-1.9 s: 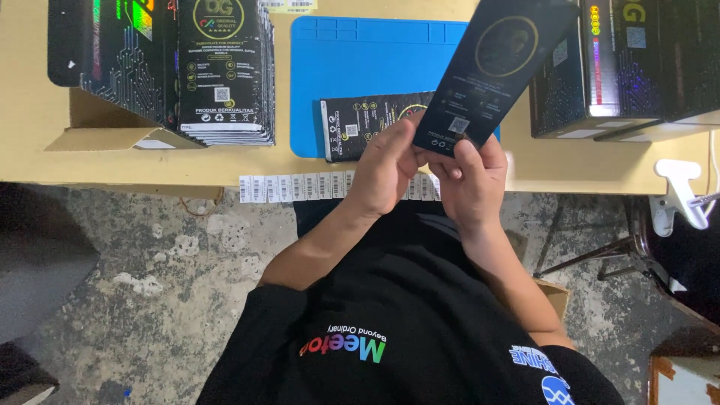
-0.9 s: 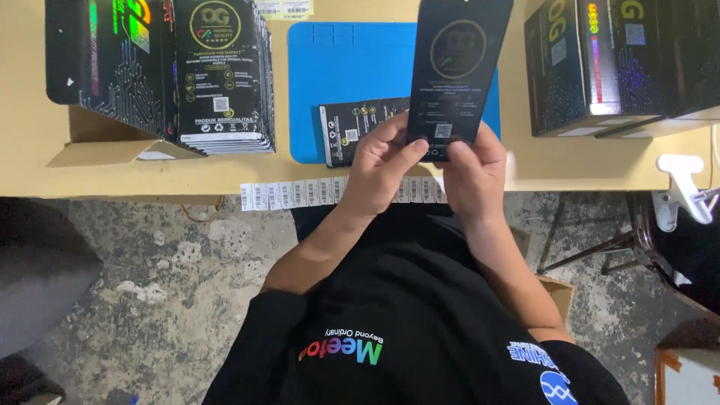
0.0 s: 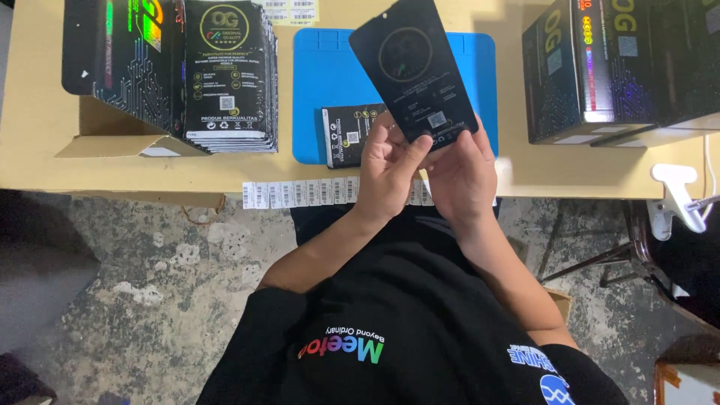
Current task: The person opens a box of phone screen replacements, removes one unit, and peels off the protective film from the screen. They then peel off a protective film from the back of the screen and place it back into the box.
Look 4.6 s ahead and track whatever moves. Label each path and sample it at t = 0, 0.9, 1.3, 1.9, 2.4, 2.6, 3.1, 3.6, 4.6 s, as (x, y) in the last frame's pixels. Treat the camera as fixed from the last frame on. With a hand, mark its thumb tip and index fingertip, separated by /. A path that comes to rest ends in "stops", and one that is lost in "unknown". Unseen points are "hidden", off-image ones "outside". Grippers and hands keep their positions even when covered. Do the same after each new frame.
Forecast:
phone screen with flex cable: (414, 74) (401, 88) (402, 95) (403, 101) (405, 106) (407, 109) (438, 122) (447, 139) (453, 139)
small white barcode sticker: hidden (491, 192) (491, 192) (491, 192) (487, 194) (484, 196) (513, 181) (443, 155) (444, 155)
left hand: (427, 137)/(417, 110) (411, 165)/(408, 89) (369, 148)/(434, 119) (418, 196)/(434, 120) (414, 201)/(433, 120) (416, 201)/(436, 126) (430, 198)/(466, 158) (416, 210)/(425, 191) (427, 202)/(449, 166)
right hand: (465, 134)/(455, 107) (423, 160)/(425, 136) (426, 212)/(439, 189) (527, 222)/(499, 203) (526, 216)/(497, 201) (532, 214)/(501, 197) (505, 205)/(531, 194) (426, 149)/(473, 178) (431, 150)/(475, 167)

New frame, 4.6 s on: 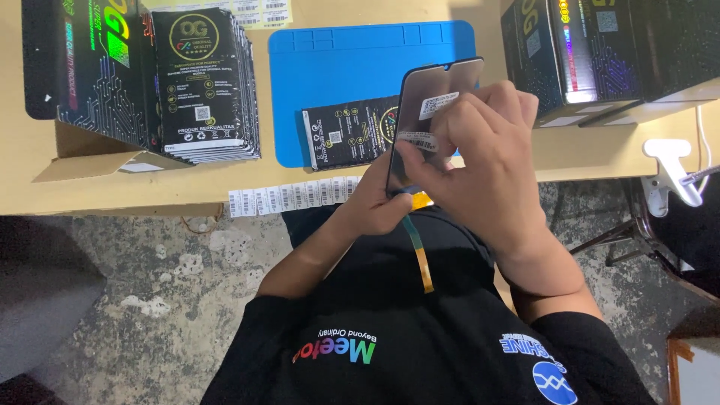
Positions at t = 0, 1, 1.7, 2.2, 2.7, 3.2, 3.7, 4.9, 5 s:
phone screen with flex cable: (433, 126) (434, 138) (366, 87) (389, 84) (464, 91) (457, 108) (426, 147) (550, 90) (547, 89)
black OG packaging sleeve: (362, 134) (362, 134) (362, 134) (362, 134) (362, 134) (362, 134) (362, 134) (373, 141) (375, 143)
small white barcode sticker: (416, 142) (412, 137) (354, 89) (384, 99) hidden hidden hidden hidden hidden
left hand: (412, 192)/(432, 153) (409, 210)/(432, 176) (376, 160)/(399, 98) (382, 153)/(395, 86) (448, 141)/(424, 81) (444, 166)/(425, 79) (421, 140)/(424, 139) (402, 169)/(395, 107) (404, 173)/(398, 108)
right hand: (408, 139)/(451, 152) (389, 137)/(519, 26) (429, 247)/(427, 213) (417, 191)/(429, 171) (447, 144)/(448, 100) (439, 144)/(431, 124) (432, 180)/(419, 153) (531, 135)/(533, 107) (528, 136)/(532, 106)

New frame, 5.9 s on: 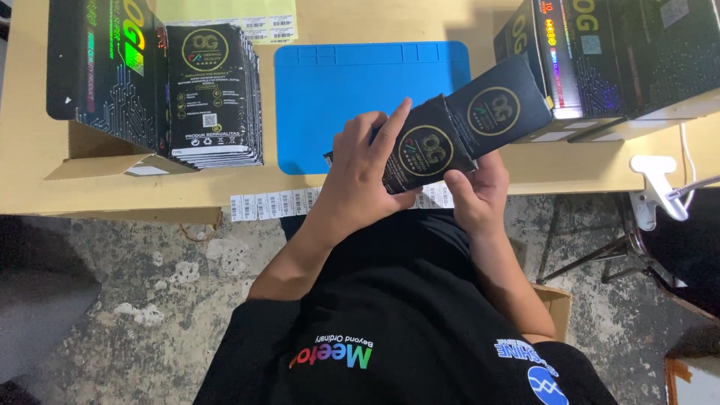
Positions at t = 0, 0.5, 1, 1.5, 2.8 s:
black OG packaging sleeve: (405, 154) (415, 148) (451, 94) (474, 104) (479, 96)
left hand: (418, 190)/(408, 99) (425, 185)/(409, 95) (439, 175)/(400, 81) (441, 203)/(451, 139) (446, 208)/(458, 152)
right hand: (452, 168)/(465, 125) (432, 192)/(458, 116) (449, 153)/(454, 113) (493, 145)/(482, 123) (469, 157)/(488, 109)

